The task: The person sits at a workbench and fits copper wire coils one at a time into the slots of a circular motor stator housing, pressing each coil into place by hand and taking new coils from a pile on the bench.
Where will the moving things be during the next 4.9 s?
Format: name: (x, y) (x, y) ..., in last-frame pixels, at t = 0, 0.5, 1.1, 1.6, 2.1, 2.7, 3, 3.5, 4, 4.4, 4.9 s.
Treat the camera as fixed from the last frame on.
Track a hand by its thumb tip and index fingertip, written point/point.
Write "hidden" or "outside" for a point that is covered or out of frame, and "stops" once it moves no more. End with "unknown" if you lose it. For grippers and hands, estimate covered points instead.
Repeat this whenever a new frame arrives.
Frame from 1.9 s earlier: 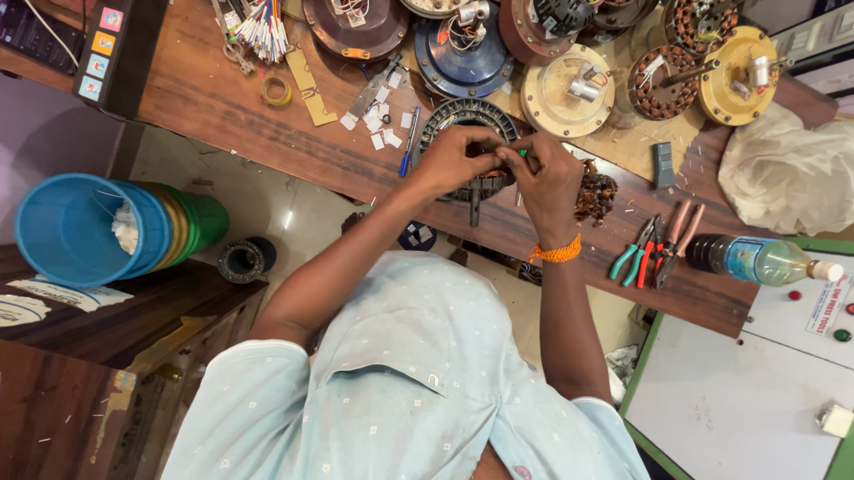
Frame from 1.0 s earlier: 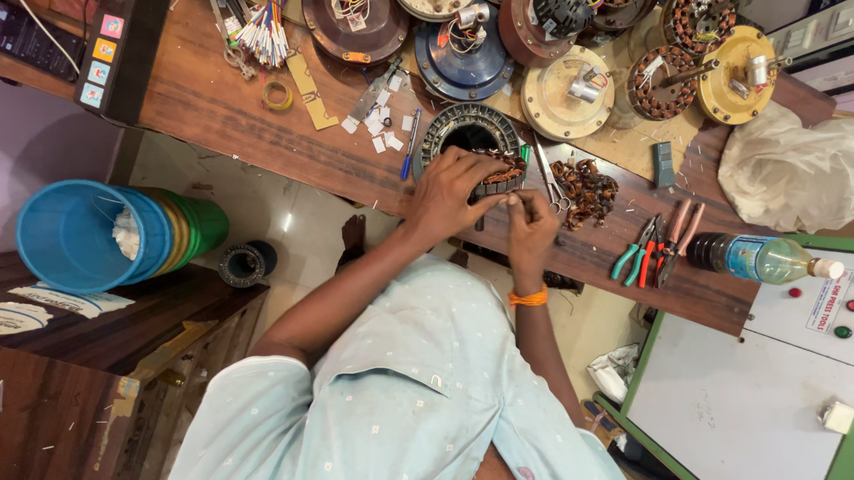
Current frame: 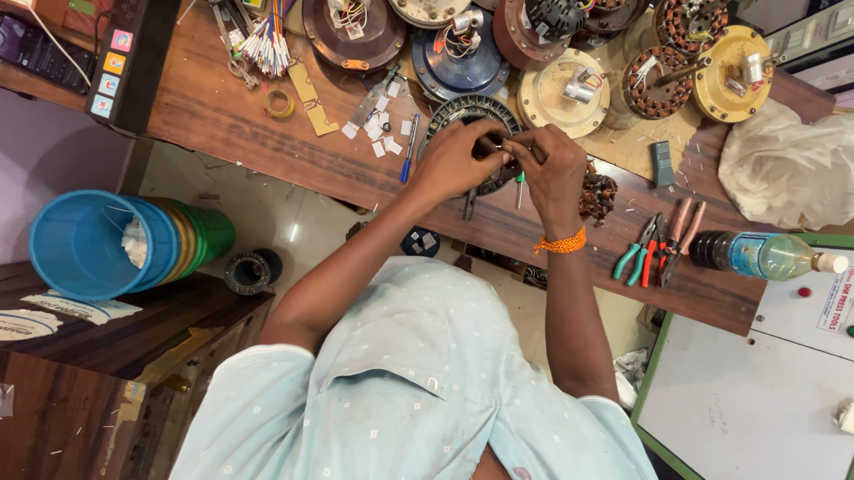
left hand: (504, 160)/(501, 134) (480, 160)/(491, 147) (487, 195)/(497, 158) (494, 189)/(495, 161) (502, 170)/(494, 139) (478, 165)/(490, 156) (482, 179)/(493, 156) (489, 195)/(493, 163) (488, 195)/(490, 161) (489, 195)/(488, 163) (495, 168)/(493, 149)
right hand: (507, 144)/(519, 138) (476, 186)/(483, 191) (498, 191)/(499, 194) (505, 171)/(512, 168) (503, 150)/(512, 147) (475, 191)/(483, 196) (492, 194)/(493, 201) (516, 190)/(517, 189) (503, 172)/(509, 169) (499, 172)/(508, 171) (498, 145)/(511, 141)

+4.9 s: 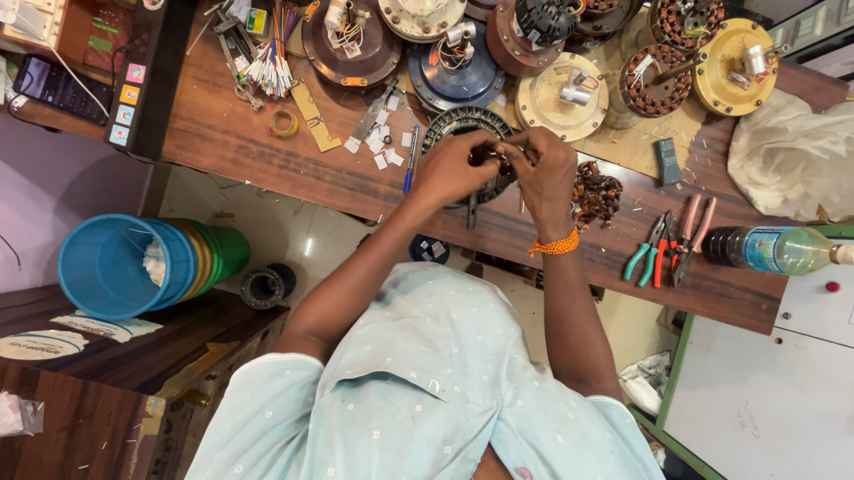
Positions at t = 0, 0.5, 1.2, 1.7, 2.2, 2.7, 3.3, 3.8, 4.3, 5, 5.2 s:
left hand: (498, 167)/(495, 149) (474, 173)/(484, 165) (474, 184)/(472, 173) (487, 204)/(485, 176) (488, 205)/(488, 173) (487, 205)/(486, 173) (490, 205)/(487, 176) (493, 172)/(488, 148) (470, 180)/(477, 171) (469, 180)/(483, 173) (473, 183)/(486, 173)
right hand: (499, 145)/(512, 140) (473, 195)/(482, 200) (471, 208)/(475, 209) (514, 203)/(516, 202) (499, 183)/(505, 180) (497, 173)/(502, 166) (502, 179)/(513, 177) (490, 155)/(501, 148) (485, 201)/(494, 202) (474, 209)/(478, 217) (486, 204)/(487, 212)

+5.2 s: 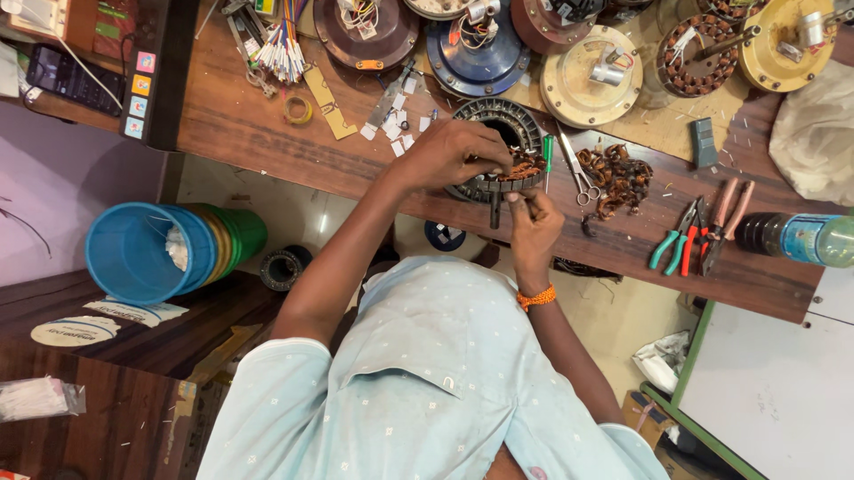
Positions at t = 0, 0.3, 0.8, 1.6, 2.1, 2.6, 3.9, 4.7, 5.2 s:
left hand: (499, 174)/(512, 163) (524, 199)/(528, 159) (521, 194)/(518, 165) (503, 171)/(510, 160) (498, 175)/(510, 168) (502, 185)/(509, 167) (518, 197)/(516, 168) (497, 176)/(508, 166) (501, 174)/(512, 165)
right hand: (511, 194)/(511, 202) (526, 196)/(524, 197) (534, 176)/(539, 175) (510, 169)/(522, 167) (498, 205)/(507, 211) (516, 200)/(517, 201) (533, 174)/(538, 166) (502, 195)/(515, 193) (515, 197)/(515, 208)

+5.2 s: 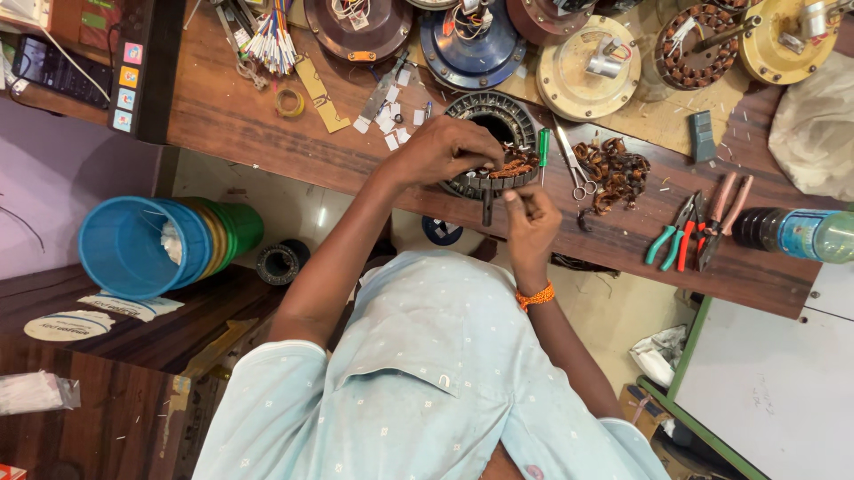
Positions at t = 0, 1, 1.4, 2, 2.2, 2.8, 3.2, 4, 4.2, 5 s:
left hand: (493, 167)/(504, 158) (515, 191)/(505, 162) (515, 193)/(508, 162) (521, 172)/(506, 145) (515, 156)/(515, 146) (487, 166)/(499, 157) (511, 197)/(516, 158) (516, 175)/(504, 141) (515, 156)/(516, 133) (494, 183)/(506, 155)
right hand: (508, 191)/(508, 202) (519, 164)/(525, 159) (529, 157)/(537, 150) (515, 146)/(527, 139) (514, 140)/(527, 137) (498, 193)/(503, 202) (516, 187)/(514, 190) (514, 150)/(526, 145) (517, 134)/(530, 130) (511, 188)/(514, 197)

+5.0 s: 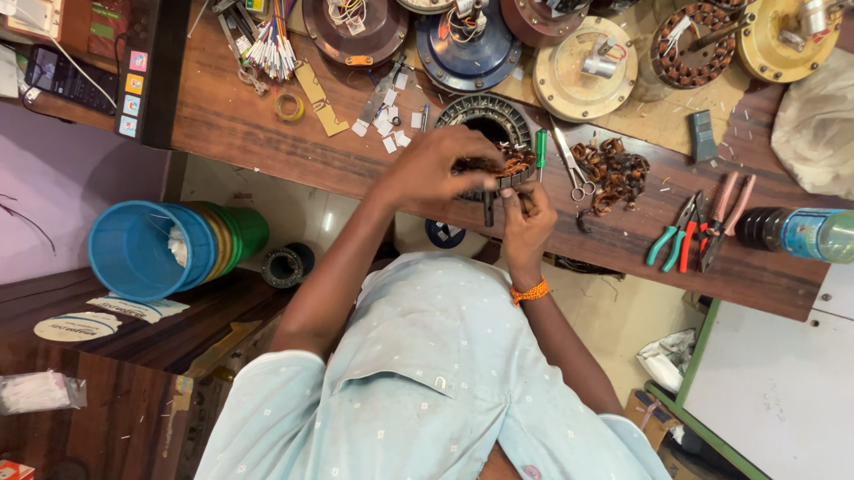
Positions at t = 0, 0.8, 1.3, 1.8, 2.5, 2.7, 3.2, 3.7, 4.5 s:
left hand: (488, 185)/(499, 156) (508, 192)/(505, 160) (510, 168)/(504, 142) (485, 171)/(493, 164) (511, 193)/(510, 162) (511, 192)/(510, 164) (513, 185)/(504, 152) (493, 164)/(502, 155) (509, 192)/(508, 159)
right hand: (507, 189)/(511, 198) (517, 163)/(523, 159) (507, 143)/(518, 137) (490, 203)/(498, 211) (531, 188)/(530, 187) (530, 186)/(532, 184) (514, 161)/(523, 154) (498, 179)/(513, 179) (544, 192)/(542, 188)

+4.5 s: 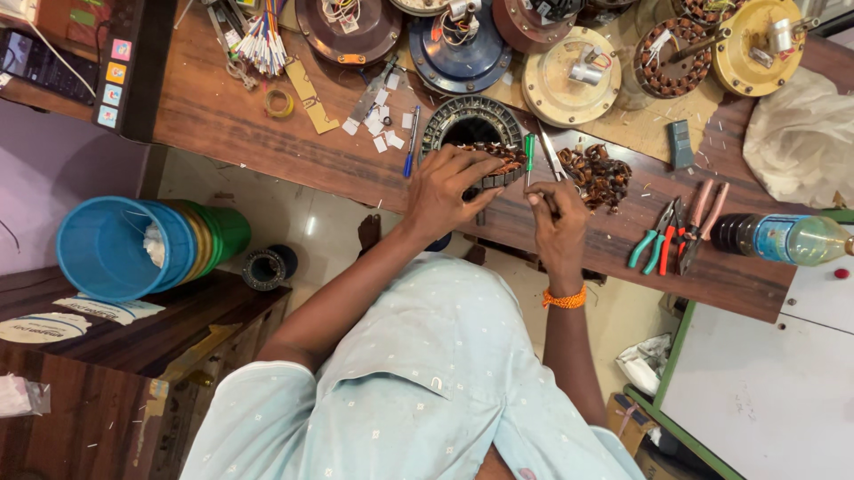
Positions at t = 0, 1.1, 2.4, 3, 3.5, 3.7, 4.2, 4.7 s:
left hand: (499, 192)/(499, 159) (497, 166)/(497, 151) (473, 163)/(489, 158) (501, 190)/(502, 157) (510, 182)/(499, 145) (512, 164)/(508, 136) (478, 168)/(490, 163) (488, 198)/(492, 161)
right hand: (532, 193)/(530, 189) (498, 145)/(514, 146) (486, 196)/(487, 202) (525, 188)/(526, 187) (512, 155)/(523, 151) (512, 138)/(528, 134) (480, 203)/(488, 208) (501, 192)/(501, 198)

